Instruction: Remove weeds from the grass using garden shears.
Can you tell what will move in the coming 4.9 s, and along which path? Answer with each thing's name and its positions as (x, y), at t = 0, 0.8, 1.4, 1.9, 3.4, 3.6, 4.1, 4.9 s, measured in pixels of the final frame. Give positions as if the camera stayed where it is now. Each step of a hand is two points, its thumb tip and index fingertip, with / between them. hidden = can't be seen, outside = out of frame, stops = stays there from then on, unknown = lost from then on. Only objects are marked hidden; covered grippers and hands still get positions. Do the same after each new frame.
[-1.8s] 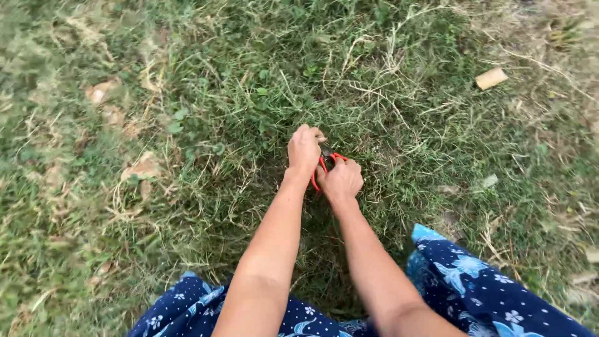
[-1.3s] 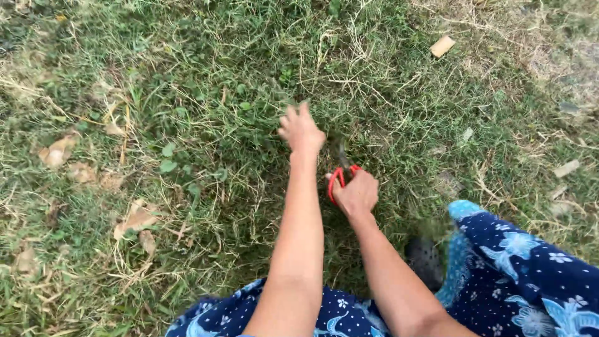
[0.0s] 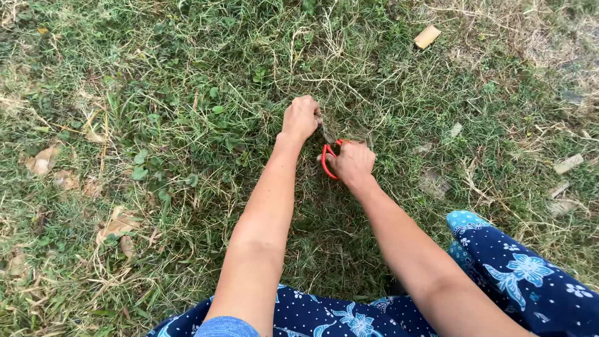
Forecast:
red-handled garden shears: (330, 147) (325, 139) (337, 157) (326, 150) (322, 141) (310, 138) (310, 153) (308, 154)
left hand: (316, 117)/(316, 113) (304, 100)/(302, 98) (298, 151)/(304, 105) (287, 120)/(290, 114) (262, 118)/(260, 116) (261, 119)/(259, 116) (227, 127)/(222, 121) (270, 110)/(273, 106)
right hand: (320, 159)/(346, 156) (313, 149)/(338, 147) (321, 166)/(349, 160) (311, 164)/(340, 147) (302, 158)/(337, 140) (299, 151)/(330, 134) (300, 160)/(323, 165) (297, 158)/(323, 162)

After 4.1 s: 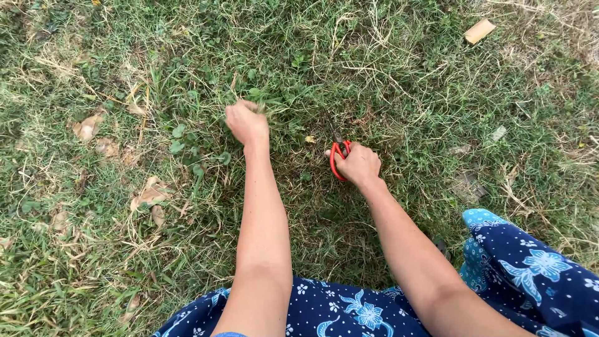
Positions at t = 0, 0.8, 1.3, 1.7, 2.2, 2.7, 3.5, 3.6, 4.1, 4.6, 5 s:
red-handled garden shears: (339, 146) (336, 147) (327, 108) (315, 114) (303, 130) (326, 150) (330, 158) (331, 155) (309, 145) (324, 158) (329, 153)
left hand: (259, 111)/(255, 105) (303, 99)/(306, 95) (293, 100)/(290, 98) (286, 99)/(280, 91) (282, 99)/(272, 96) (263, 112)/(230, 83) (293, 128)/(290, 124) (290, 128)/(288, 124) (292, 133)/(290, 128) (241, 129)/(233, 120) (292, 123)/(290, 101)
right hand: (328, 152)/(350, 159) (325, 149)/(350, 156) (314, 124)/(342, 104) (310, 122)/(324, 121) (290, 143)/(321, 124) (313, 155)/(338, 163) (316, 166)/(347, 156) (313, 168)/(347, 151) (306, 157)/(325, 139) (311, 163)/(333, 169) (317, 152)/(338, 157)

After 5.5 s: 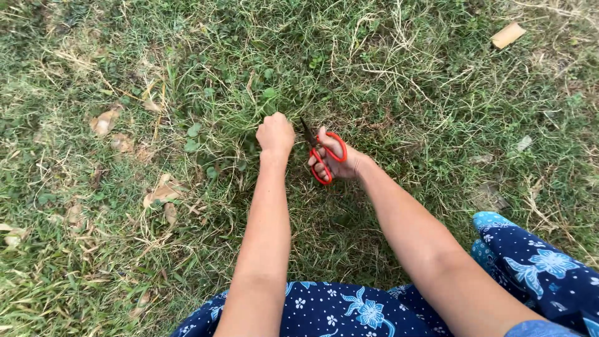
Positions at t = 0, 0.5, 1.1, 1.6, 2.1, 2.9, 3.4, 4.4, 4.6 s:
red-handled garden shears: (320, 151) (316, 145) (327, 171) (318, 156) (325, 176) (314, 160) (353, 141) (346, 140) (355, 140)
left hand: (284, 124)/(280, 124) (288, 134)/(285, 139) (285, 137)/(282, 153) (288, 144)/(284, 156) (281, 131)/(284, 139) (273, 96)/(280, 102) (313, 149)/(318, 136) (259, 120)/(264, 112) (333, 132)/(325, 104)
right hand: (321, 126)/(314, 165) (312, 123)/(317, 152) (339, 145)/(327, 187) (310, 133)/(316, 162) (324, 154)/(321, 196) (301, 173)/(328, 155) (339, 141)/(358, 156) (343, 146)/(350, 147) (349, 136)/(355, 143)

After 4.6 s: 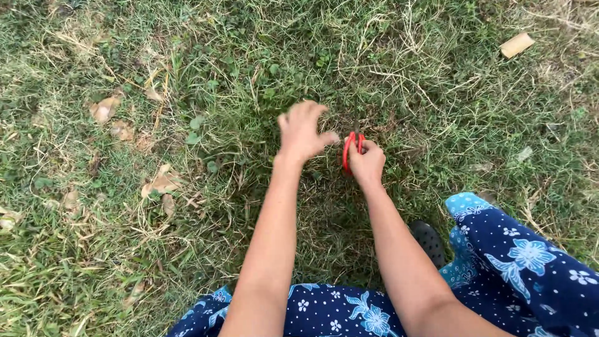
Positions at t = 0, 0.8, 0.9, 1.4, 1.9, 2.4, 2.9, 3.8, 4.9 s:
red-handled garden shears: (353, 145) (334, 149) (337, 152) (338, 166) (330, 168) (313, 171) (340, 152) (321, 150) (319, 143)
left hand: (332, 137)/(325, 108) (263, 112)/(252, 106) (300, 127)/(298, 116) (290, 154)/(286, 153) (274, 149)/(280, 150) (280, 142)/(278, 137) (263, 131)/(253, 108) (277, 123)/(273, 123) (267, 136)/(266, 136)
right hand: (347, 141)/(353, 148) (323, 157)/(340, 157) (327, 160)/(342, 155) (334, 187)/(348, 166) (320, 180)/(340, 178) (305, 195)/(323, 165) (325, 150)/(343, 159) (311, 132)/(318, 161) (316, 153)/(332, 137)

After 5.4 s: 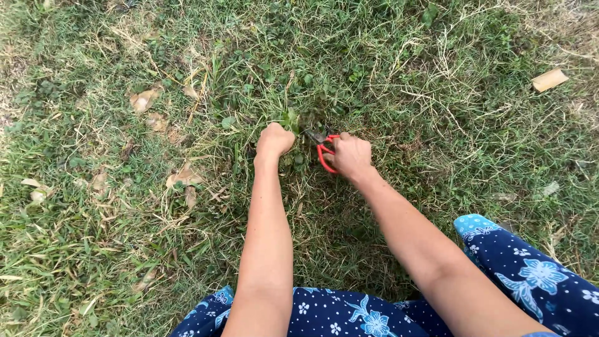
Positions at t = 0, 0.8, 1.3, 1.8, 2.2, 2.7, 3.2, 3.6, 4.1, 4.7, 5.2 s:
red-handled garden shears: (324, 145) (333, 130) (322, 124) (321, 124) (332, 140) (316, 124) (337, 145) (340, 151) (328, 138) (317, 147) (331, 153)
clump of grass and weeds: hidden hidden hidden hidden hidden hidden hidden hidden (290, 134) (290, 141) (281, 143)
left hand: (288, 134)/(282, 138) (308, 124)/(293, 83) (290, 114)/(296, 77) (296, 117)/(298, 103) (288, 120)/(280, 114) (296, 127)/(288, 122) (292, 148)/(283, 137) (305, 151)/(284, 132) (291, 143)/(284, 142) (292, 146)/(286, 148) (281, 146)/(276, 157)
right hand: (326, 157)/(338, 144) (320, 141)/(351, 125) (315, 129)/(332, 116) (319, 132)/(335, 116) (321, 146)/(342, 134) (316, 130)/(325, 111) (325, 156)/(349, 149) (330, 153)/(351, 156) (318, 158)/(343, 132) (316, 161)/(332, 141) (318, 166)/(347, 150)

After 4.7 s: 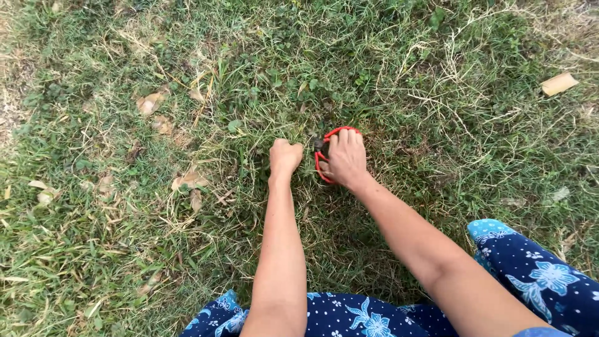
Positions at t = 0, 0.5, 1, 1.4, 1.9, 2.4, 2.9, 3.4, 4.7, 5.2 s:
red-handled garden shears: (322, 147) (336, 154) (317, 148) (344, 169) (314, 168) (326, 166) (355, 157) (359, 162) (299, 189) (325, 179)
clump of grass and weeds: (296, 140) (286, 142) (288, 134) (282, 146) (295, 141) (279, 141) (266, 132) (248, 145) (232, 147) (228, 150)
left hand: (297, 146)/(291, 148) (287, 146)/(281, 157) (283, 148)/(279, 160) (276, 142)/(271, 153) (292, 136)/(283, 148) (258, 121)/(258, 132) (285, 133)/(212, 105) (304, 177)/(293, 153) (267, 169)/(265, 163) (240, 168)/(239, 154)
right hand: (321, 162)/(337, 141) (323, 166)/(353, 151) (320, 155)/(331, 138) (332, 165)/(349, 178) (304, 177)/(328, 157) (311, 178)/(339, 177) (343, 154)/(358, 164) (350, 155)/(363, 168) (295, 197)/(317, 181) (317, 190)/(336, 173)

